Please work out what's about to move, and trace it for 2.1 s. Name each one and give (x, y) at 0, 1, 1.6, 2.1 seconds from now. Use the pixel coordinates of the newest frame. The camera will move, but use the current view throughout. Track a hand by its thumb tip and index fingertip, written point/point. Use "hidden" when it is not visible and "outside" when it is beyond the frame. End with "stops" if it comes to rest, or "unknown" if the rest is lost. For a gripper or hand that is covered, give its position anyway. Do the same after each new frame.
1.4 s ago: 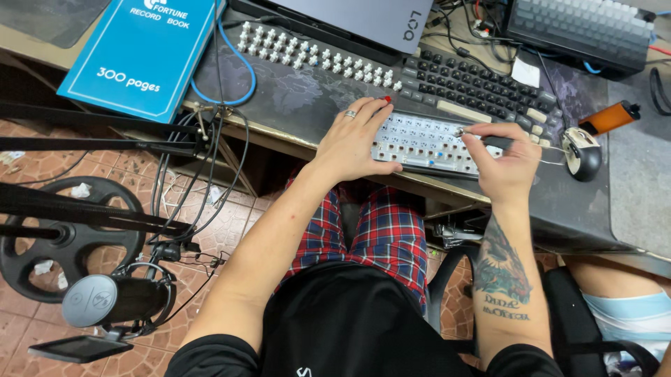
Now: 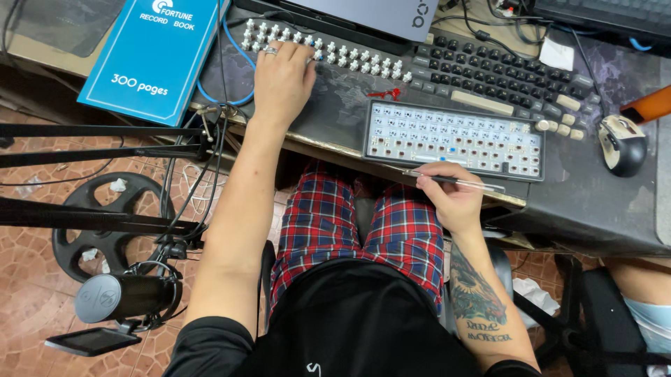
thin metal switch puller: (455, 180) (453, 178) (446, 179) (471, 190)
left hand: (313, 62)/(311, 53) (309, 69)/(310, 58) (314, 72)/(309, 42) (407, 161)/(404, 113)
right hand: (423, 179)/(426, 170) (421, 178)/(424, 170) (422, 180)/(422, 172) (450, 183)/(451, 178)

